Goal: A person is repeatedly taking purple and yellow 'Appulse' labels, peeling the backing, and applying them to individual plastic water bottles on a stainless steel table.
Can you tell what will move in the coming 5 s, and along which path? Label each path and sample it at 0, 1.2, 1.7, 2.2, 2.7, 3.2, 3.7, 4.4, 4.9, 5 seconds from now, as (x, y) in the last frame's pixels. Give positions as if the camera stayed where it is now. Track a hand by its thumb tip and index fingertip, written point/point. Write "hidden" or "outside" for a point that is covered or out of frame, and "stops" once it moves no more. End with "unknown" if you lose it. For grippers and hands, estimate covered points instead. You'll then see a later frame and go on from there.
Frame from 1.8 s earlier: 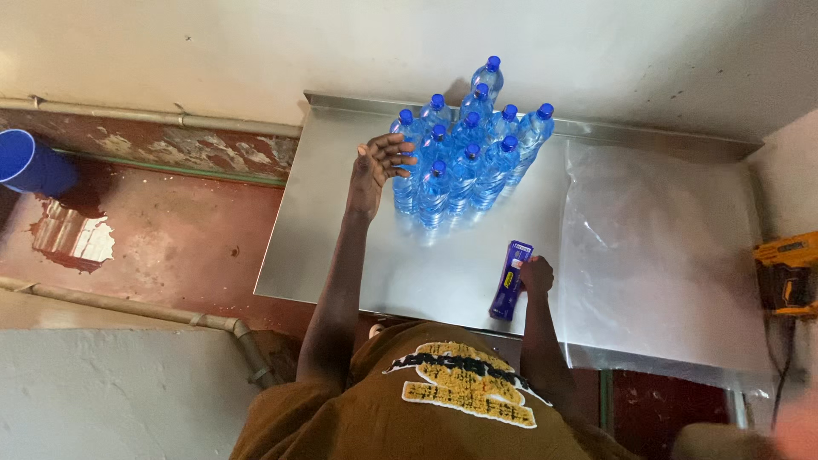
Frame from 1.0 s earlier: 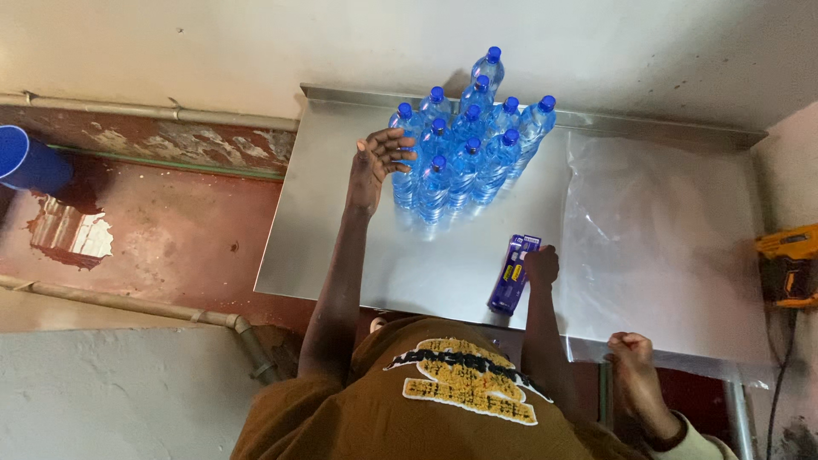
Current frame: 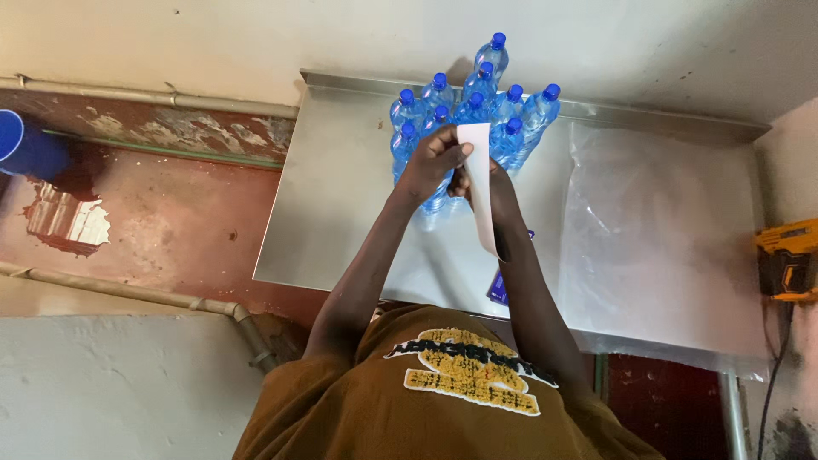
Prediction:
purple and yellow Appulse label: (478, 185) (457, 183) (456, 176) (428, 135) (476, 164) (498, 170) (502, 163) (492, 169) (570, 161) (573, 163)
white backing paper strip: hidden hidden hidden hidden hidden hidden hidden hidden (472, 207) (472, 231)
left hand: (477, 147)/(480, 148) (456, 138)/(459, 143) (461, 142)/(460, 151) (373, 84)/(381, 72) (477, 175)/(484, 161) (487, 166)/(477, 177) (491, 165)/(500, 160) (483, 161)/(483, 170) (451, 200)/(446, 209) (450, 227)/(443, 229)
right hand: (466, 158)/(454, 165) (489, 163)/(484, 170) (478, 163)/(474, 175) (472, 189)/(477, 186) (478, 172)/(492, 142) (535, 170)/(535, 169) (509, 165)/(510, 173) (496, 180)/(500, 190) (623, 172)/(621, 170) (619, 174)/(616, 177)

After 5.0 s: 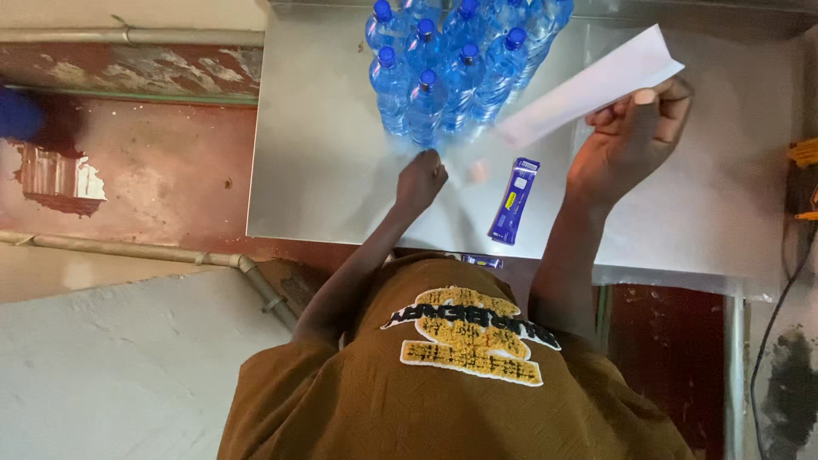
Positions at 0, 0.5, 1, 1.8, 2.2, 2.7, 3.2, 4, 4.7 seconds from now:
purple and yellow Appulse label: (588, 87) (517, 131) (470, 82) (441, 64) (390, 58) (501, 141) (500, 179) (427, 162) (422, 189)
plastic water bottle with blue cap: (426, 110) (426, 110) (426, 110) (426, 110) (426, 110) (426, 110) (428, 108) (424, 165) (424, 165)
white backing paper strip: (470, 170) (426, 200) (426, 200) (426, 200) (426, 200) (426, 200) (426, 200) hidden hidden
white backing paper strip: hidden hidden (529, 127) (519, 129) (452, 233) hidden hidden hidden hidden
left hand: (446, 166)/(438, 170) (480, 142)/(477, 117) (520, 112)/(523, 120) (380, 31)/(399, 36) (426, 82)/(443, 106) (382, 172)/(412, 135) (454, 122)/(418, 97) (425, 163)/(416, 144) (409, 171)/(407, 171)
right hand: (646, 99)/(641, 101) (543, 128)/(541, 129) (538, 135)/(527, 112) (552, 158)/(543, 166) (494, 178)/(477, 162) (514, 128)/(519, 120) (534, 178)/(548, 179) (445, 154)/(458, 154) (452, 170)/(450, 176)

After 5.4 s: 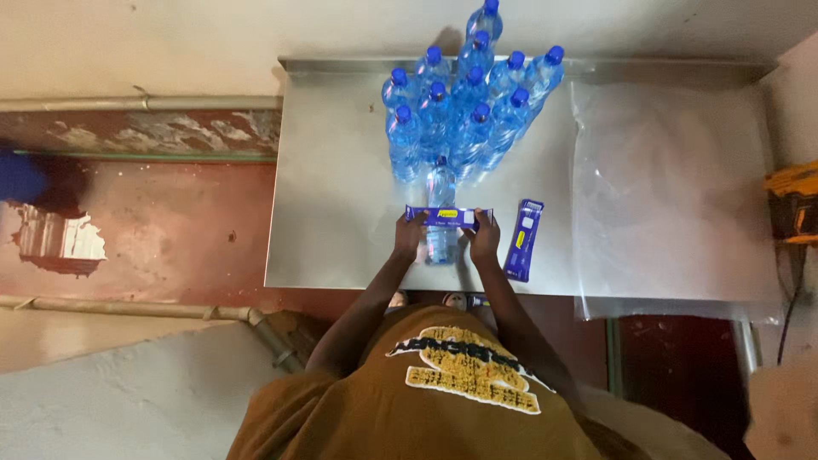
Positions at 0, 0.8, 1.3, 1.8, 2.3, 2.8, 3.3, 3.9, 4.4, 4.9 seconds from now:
purple and yellow Appulse label: (447, 217) (447, 222) (445, 224) (445, 226) (444, 224) (444, 229) (443, 227) (442, 223) (441, 232) (441, 236)
left hand: (434, 204)/(432, 208) (432, 206)/(428, 214) (428, 213)/(428, 218) (429, 214)/(428, 222) (428, 213)/(430, 221) (426, 216)/(426, 222) (428, 208)/(428, 214) (427, 206)/(424, 212) (423, 219)/(423, 227) (423, 224)/(426, 231)
right hand: (475, 198)/(476, 202) (472, 204)/(472, 211) (476, 207)/(473, 213) (473, 214)/(470, 218) (472, 213)/(470, 217) (468, 216)/(468, 221) (470, 212)/(466, 222) (471, 206)/(465, 216) (467, 214)/(466, 230) (467, 217)/(464, 233)

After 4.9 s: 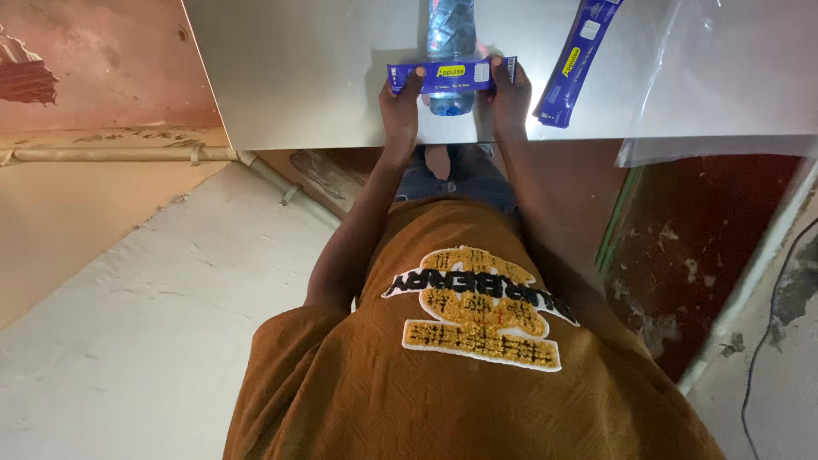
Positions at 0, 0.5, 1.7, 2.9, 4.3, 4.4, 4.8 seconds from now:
purple and yellow Appulse label: (451, 75) (447, 75) (423, 95) (439, 170) (472, 97) (456, 89) outside
plastic water bottle with blue cap: (451, 41) (451, 41) (432, 40) (479, 69) (665, 28) (619, 7) outside
left hand: (423, 60)/(428, 64) (426, 54)/(429, 61) (404, 61)/(415, 72) (409, 65)/(454, 61) (497, 97)/(478, 25) (496, 105)/(449, 9) (350, 6)/outside
right hand: (495, 40)/(488, 65) (481, 45)/(472, 56) (417, 21)/(453, 9) (465, 117)/(471, 24) (704, 66)/outside (585, 50)/outside (352, 85)/outside

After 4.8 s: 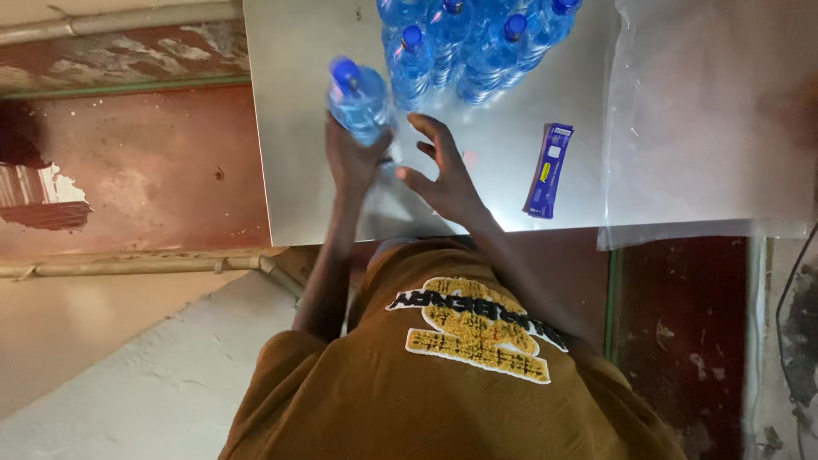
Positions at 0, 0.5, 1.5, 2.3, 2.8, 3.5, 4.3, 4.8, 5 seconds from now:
purple and yellow Appulse label: (419, 99) (340, 33) (348, 49) stops
purple and yellow Appulse label: (548, 170) (552, 171) (577, 164) (577, 134) (566, 164) (605, 123) (593, 122) (470, 60) (502, 86)
plastic water bottle with blue cap: (359, 102) outside (386, 43) stops
white backing paper strip: (468, 161) (468, 161) (473, 183) (477, 192) (481, 199) stops
left hand: (398, 130)/(352, 100) outside (475, 148)/(482, 131) (573, 119)/(577, 103) (580, 114)/(572, 123) (593, 117)/(581, 126) (561, 121)/(554, 125) (438, 35)/(440, 36) (478, 75)/(476, 79)
right hand: (399, 175)/(417, 122) (547, 176)/(566, 181) (572, 168)/(572, 171) (596, 124)/(594, 124) (586, 127)/(588, 130) (611, 117)/(602, 110) (603, 130)/(618, 118) (456, 211)/(464, 210) (465, 183)/(461, 165)

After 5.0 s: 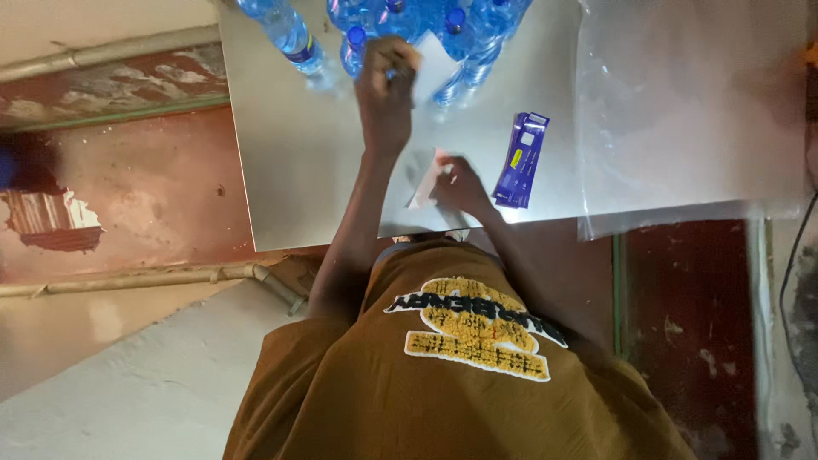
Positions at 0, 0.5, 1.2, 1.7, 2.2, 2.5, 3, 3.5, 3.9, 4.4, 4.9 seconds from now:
purple and yellow Appulse label: (432, 68) (466, 89) (493, 75) (645, 41) (474, 111) (442, 136) (470, 134) (440, 150) (397, 140) (398, 165) (400, 166)
plastic water bottle with blue cap: (354, 56) (354, 56) (354, 56) (354, 56) (354, 56) (354, 56) (368, 65) (384, 115) (394, 132) (398, 141) (398, 141)
white backing paper strip: hidden hidden (443, 64) (386, 128) (342, 188) stops
left hand: (413, 61)/(413, 65) (456, 80)/(456, 77) (425, 68)/(424, 72) (353, 147)/(355, 147) (463, 142)/(460, 105) (433, 132)/(429, 139) (387, 92)/(362, 82) (411, 124)/(384, 123) (409, 159)/(392, 138) (382, 156)/(381, 158) (382, 156)/(384, 161)
right hand: (433, 176)/(429, 159) (484, 99)/(486, 94) (503, 89)/(506, 91) (694, 66)/(685, 64) (495, 121)/(493, 87) (510, 155)/(534, 75) (510, 125)/(517, 119) (480, 135)/(492, 137) (429, 127)/(435, 128) (426, 138)/(429, 141) (434, 139)/(434, 149)

